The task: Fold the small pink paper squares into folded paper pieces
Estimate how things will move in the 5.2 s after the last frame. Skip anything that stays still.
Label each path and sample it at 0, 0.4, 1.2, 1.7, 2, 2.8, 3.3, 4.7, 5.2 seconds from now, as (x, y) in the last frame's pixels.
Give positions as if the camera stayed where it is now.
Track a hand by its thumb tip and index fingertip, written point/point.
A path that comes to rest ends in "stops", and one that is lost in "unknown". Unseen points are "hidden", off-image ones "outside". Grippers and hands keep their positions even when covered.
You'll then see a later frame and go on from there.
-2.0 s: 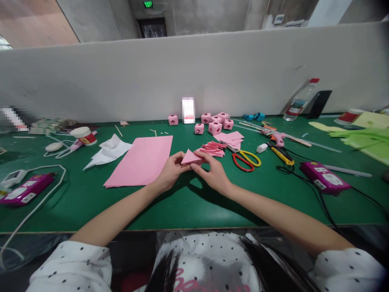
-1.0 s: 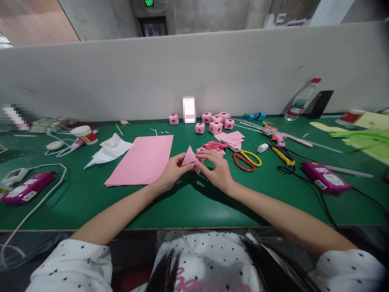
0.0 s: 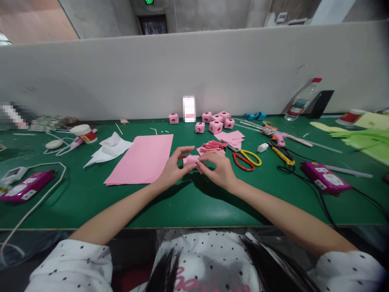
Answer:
small pink folding paper: (191, 161) (194, 164) stops
left hand: (197, 165)/(194, 151) (195, 163)/(194, 157) (197, 164)/(193, 154) (195, 162)/(189, 153) (196, 163)/(189, 154) (196, 161)/(193, 164) (194, 159)/(191, 163) (196, 162)/(188, 167) (196, 162)/(189, 168)
right hand: (199, 163)/(197, 163) (199, 164)/(197, 167) (195, 163)/(196, 162) (198, 160)/(198, 160) (197, 160)/(199, 161) (196, 162)/(199, 164) (194, 165)/(198, 169) (193, 172)/(197, 173) (193, 171)/(197, 173)

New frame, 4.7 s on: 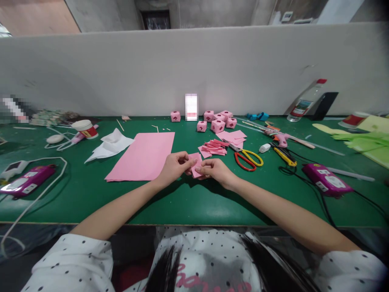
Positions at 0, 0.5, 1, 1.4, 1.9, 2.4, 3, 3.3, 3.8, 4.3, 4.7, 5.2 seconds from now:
left hand: (198, 160)/(190, 165) (198, 161)/(190, 166) (197, 160)/(190, 164) (196, 159)/(194, 161) (197, 161)/(195, 161) (199, 164)/(197, 166) (198, 163)/(195, 166) (195, 158)/(189, 164) (195, 157)/(194, 161) (199, 167)/(197, 170) (196, 166)/(194, 169) (194, 166)/(192, 169)
right hand: (195, 170)/(198, 171) (195, 170)/(198, 172) (195, 169)/(199, 169) (197, 164)/(199, 167) (198, 165)/(201, 167) (198, 168)/(199, 170) (198, 169)/(200, 171) (198, 167)/(200, 168) (201, 161)/(201, 163) (201, 168)/(200, 169) (200, 167)/(199, 167) (206, 161)/(206, 162)

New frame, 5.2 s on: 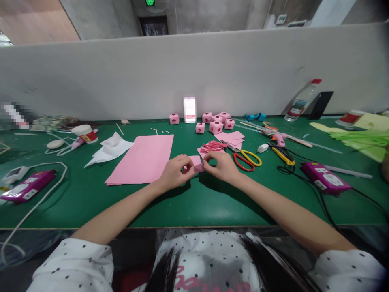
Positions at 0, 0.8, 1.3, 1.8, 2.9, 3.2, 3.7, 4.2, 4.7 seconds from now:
small pink folding paper: hidden hidden hidden hidden hidden (221, 137) (221, 136) (208, 152) (204, 156)
left hand: (193, 168)/(191, 171) (195, 172)/(194, 174) (192, 169)/(192, 173) (194, 170)/(192, 173) (191, 160)/(189, 164) (192, 164)/(191, 155) (193, 166)/(195, 163) (191, 163)/(193, 159) (189, 155)/(189, 156)
right hand: (205, 163)/(204, 163) (203, 171)/(202, 172) (208, 169)/(206, 170) (196, 170)/(195, 172) (206, 157)/(206, 160) (225, 135)/(225, 131) (227, 132)/(222, 133) (204, 154)/(199, 153) (200, 163)/(203, 161)

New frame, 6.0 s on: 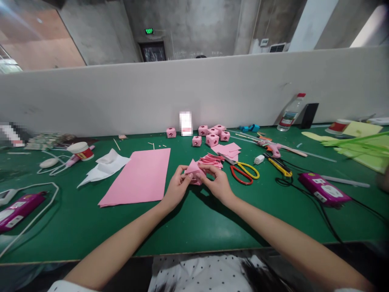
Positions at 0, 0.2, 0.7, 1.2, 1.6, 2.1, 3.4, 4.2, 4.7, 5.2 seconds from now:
small pink folding paper: (194, 170) (194, 170) (193, 174) (194, 174) (194, 173) (194, 174) (195, 180) (193, 180) (194, 176) (195, 174)
left hand: (195, 173)/(193, 170) (195, 173)/(192, 170) (192, 175)/(190, 163) (196, 178)/(192, 166) (196, 176)/(192, 164) (193, 173)/(188, 163) (193, 175)/(192, 166) (192, 171)/(195, 170) (192, 170)/(189, 164) (192, 171)/(186, 163)
right hand: (198, 174)/(198, 168) (199, 173)/(199, 164) (198, 177)/(196, 171) (200, 174)/(199, 176) (198, 174)/(197, 175) (199, 174)/(195, 166) (197, 184)/(194, 175) (197, 183)/(197, 185) (199, 177)/(199, 162) (202, 173)/(198, 166)

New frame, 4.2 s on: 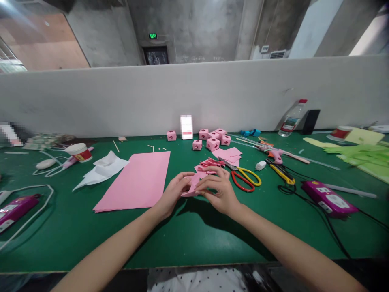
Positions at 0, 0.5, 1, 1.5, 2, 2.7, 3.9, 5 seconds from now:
left hand: (192, 177)/(194, 175) (192, 176)/(189, 169) (192, 177)/(186, 168) (195, 179)/(189, 170) (193, 180)/(187, 166) (194, 185)/(195, 183) (196, 186)/(191, 174) (196, 185)/(191, 174)
right hand: (197, 190)/(196, 191) (199, 184)/(199, 167) (202, 179)/(199, 172) (198, 188)/(196, 179) (199, 185)/(199, 181) (199, 185)/(199, 185) (196, 182)/(196, 185) (196, 182)/(196, 187)

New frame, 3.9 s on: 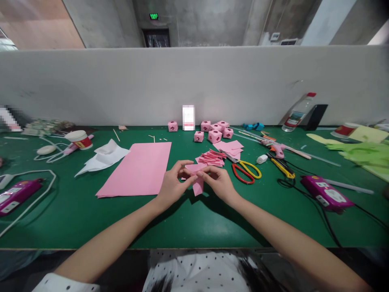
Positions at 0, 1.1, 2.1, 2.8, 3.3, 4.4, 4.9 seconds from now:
left hand: (198, 176)/(193, 165) (198, 176)/(193, 165) (193, 168)/(192, 170) (196, 177)/(197, 176) (195, 173)/(194, 175) (195, 172)/(190, 181) (196, 174)/(192, 184)
right hand: (198, 173)/(197, 176) (198, 173)/(198, 177) (198, 175)/(197, 178) (199, 179)/(197, 178) (199, 176)/(198, 176) (197, 177)/(202, 185) (199, 175)/(203, 188)

